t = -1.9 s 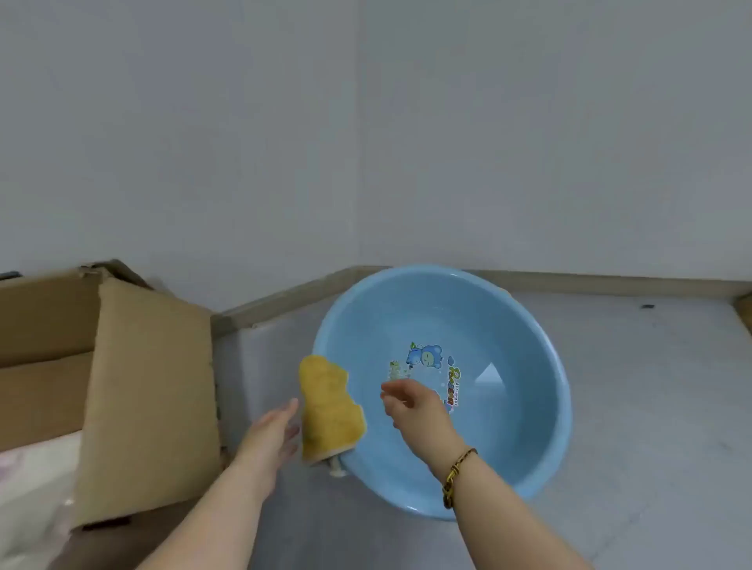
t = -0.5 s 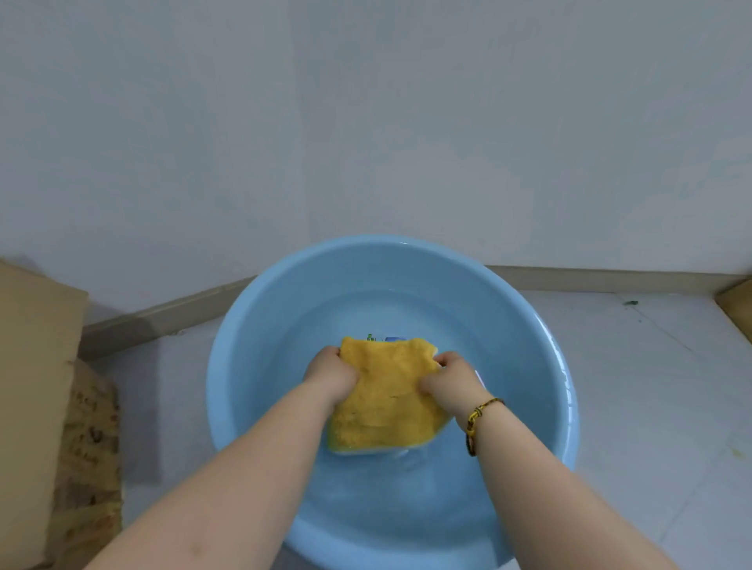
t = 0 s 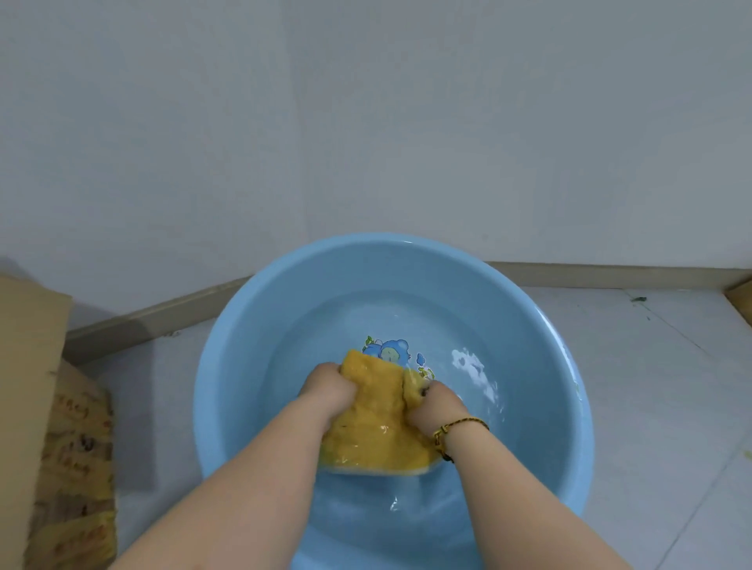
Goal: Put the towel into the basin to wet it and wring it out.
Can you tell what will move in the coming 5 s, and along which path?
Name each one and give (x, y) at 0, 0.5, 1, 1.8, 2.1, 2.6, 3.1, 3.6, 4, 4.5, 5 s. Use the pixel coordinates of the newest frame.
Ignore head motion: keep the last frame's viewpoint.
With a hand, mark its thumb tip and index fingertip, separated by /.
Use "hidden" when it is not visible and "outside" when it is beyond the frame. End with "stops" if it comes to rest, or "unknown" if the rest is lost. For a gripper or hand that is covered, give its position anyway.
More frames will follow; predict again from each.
yellow towel: (378, 415) (386, 372) (374, 353) (378, 403) (388, 417) (389, 406) (386, 380) (357, 366) (363, 385) (381, 393) (383, 388)
left hand: (347, 383)/(357, 389) (368, 349)/(392, 328) (422, 333)/(397, 336) (399, 427)/(413, 392) (415, 446)/(398, 424) (338, 419)/(349, 388) (381, 350)/(374, 357) (325, 279)/(337, 302) (361, 321)/(369, 293) (366, 421)/(363, 408) (359, 391)/(363, 366)
right hand: (419, 406)/(409, 406) (405, 341)/(373, 353) (362, 379)/(352, 351) (415, 347)/(406, 348) (403, 360)/(354, 320) (364, 447)/(385, 444) (421, 396)/(417, 366) (341, 383)/(356, 379) (343, 430)/(350, 423) (416, 420)/(392, 395) (381, 406)/(393, 409)

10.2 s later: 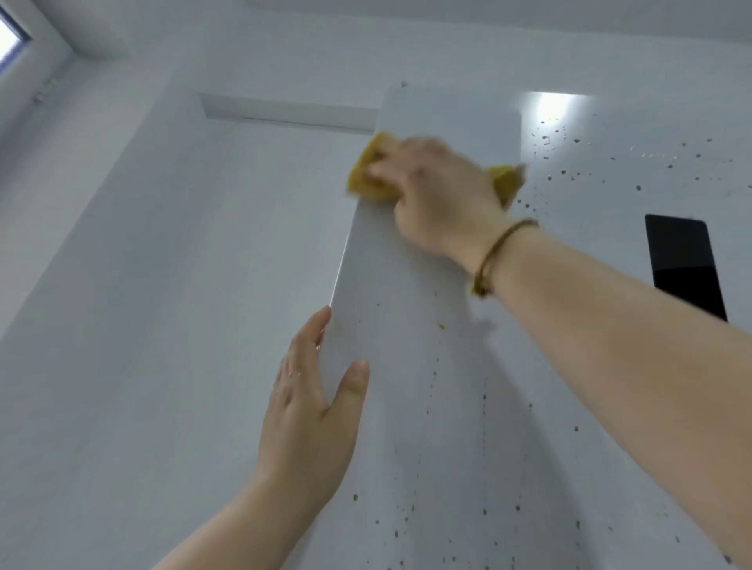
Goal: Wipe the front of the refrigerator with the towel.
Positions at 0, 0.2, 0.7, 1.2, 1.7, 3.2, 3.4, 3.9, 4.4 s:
yellow towel: (423, 174) (416, 207) (516, 136) (592, 133) (612, 164) (710, 163) outside outside outside
left hand: (358, 350)/(330, 295) (376, 355)/(360, 318) (397, 380)/(363, 302) (394, 384)/(350, 298) (396, 357)/(340, 297) (610, 375)/(533, 326) (645, 378)/(550, 311) outside/(553, 293) (680, 393)/(567, 293)
right hand: (402, 190)/(361, 174) (403, 220)/(359, 208) (500, 143)/(466, 115) (578, 139)/(542, 108) (598, 176)/(547, 139) (707, 169)/(649, 135) outside outside outside

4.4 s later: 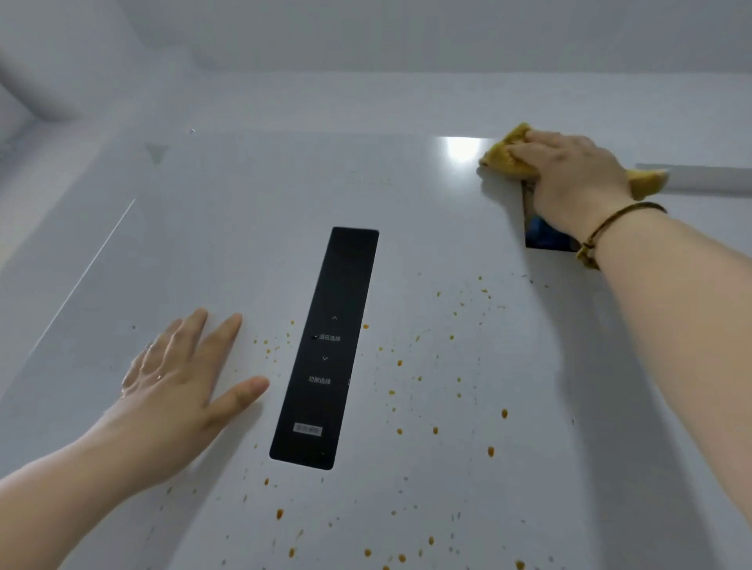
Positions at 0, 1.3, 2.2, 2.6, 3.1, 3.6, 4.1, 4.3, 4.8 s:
yellow towel: (558, 165) (659, 205) (598, 286) (537, 370) (463, 367) (447, 319) (438, 369) (429, 388) (323, 327)
left hand: (260, 371)/(236, 294) (309, 361)/(265, 306) (291, 370)/(267, 295) (275, 374)/(265, 294) (269, 376)/(266, 295) (267, 370)/(264, 295) (254, 351)/(252, 298) (177, 384)/(174, 331) (38, 402)/(7, 347)
right hand: (538, 171)/(502, 138) (673, 217)/(643, 167) (578, 300)/(538, 265) (521, 372)/(471, 353) (446, 384)/(402, 358) (427, 335)/(393, 307) (420, 387)/(372, 355) (398, 413)/(355, 381) (283, 336)/(282, 314)

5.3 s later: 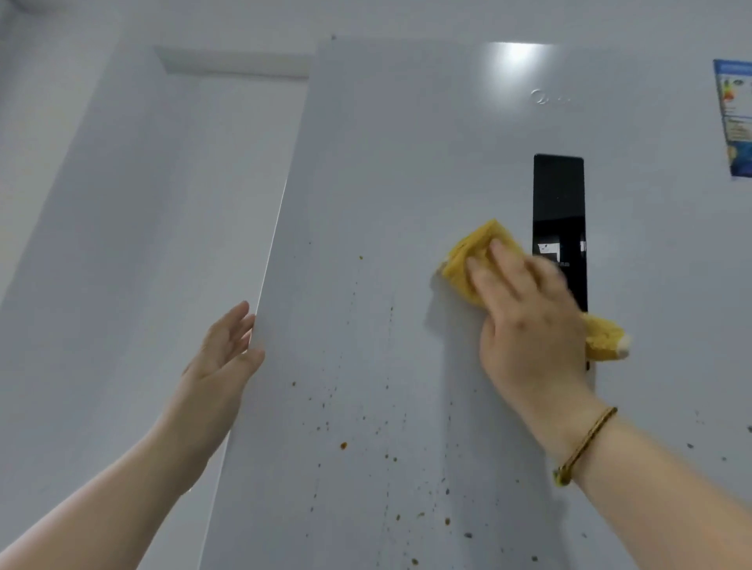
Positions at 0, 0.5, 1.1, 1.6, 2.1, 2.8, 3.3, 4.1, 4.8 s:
yellow towel: (519, 294) (482, 296) (333, 267) (308, 393) (303, 433) (431, 368) (493, 402) (590, 532) (742, 464)
left hand: (262, 340)/(254, 290) (261, 336)/(272, 305) (247, 358)/(266, 325) (221, 364)/(255, 359) (223, 366)/(259, 362) (230, 414)/(273, 357) (303, 452)/(347, 381) (431, 468)/(397, 416) (539, 504)/(481, 455)
right hand: (501, 298)/(473, 257) (453, 312)/(428, 273) (305, 276)/(269, 245) (289, 411)/(269, 414) (279, 453)/(255, 445) (407, 374)/(376, 362) (486, 394)/(437, 378) (571, 541)/(523, 524) (718, 452)/(661, 427)

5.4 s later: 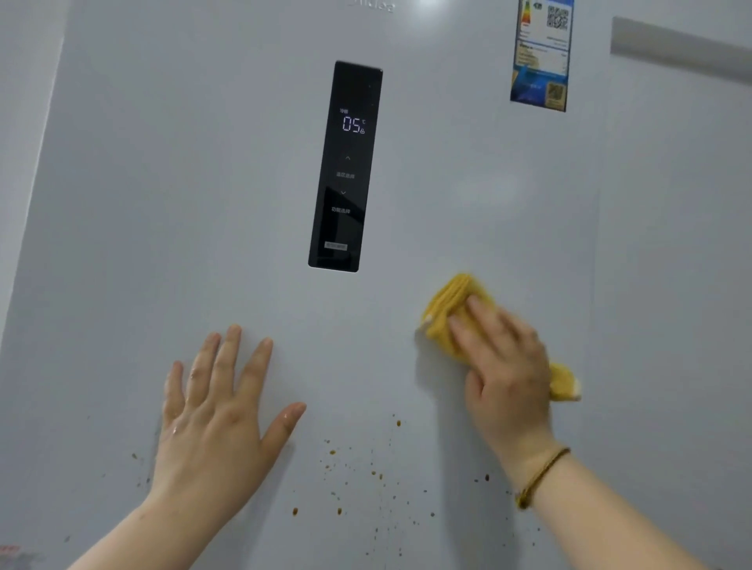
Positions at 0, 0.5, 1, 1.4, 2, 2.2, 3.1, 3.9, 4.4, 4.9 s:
yellow towel: (490, 336) (536, 330) (546, 342) (535, 380) (550, 425) (541, 454) (480, 536) (466, 378) (428, 383) (403, 362)
left hand: (297, 384)/(261, 352) (343, 416)/(314, 370) (344, 418)/(316, 368) (343, 419)/(316, 365) (340, 422)/(317, 366) (334, 432)/(311, 372) (307, 438)/(304, 373) (199, 412)/(158, 355) (180, 424)/(143, 356) (165, 428)/(118, 359)
right hand: (482, 341)/(452, 309) (529, 334)/(503, 302) (537, 339)/(513, 315) (512, 383)/(494, 366) (541, 429)/(515, 405) (528, 460)/(513, 428) (479, 535)/(435, 517) (463, 391)/(441, 342) (432, 384)/(403, 352) (402, 353)/(369, 334)

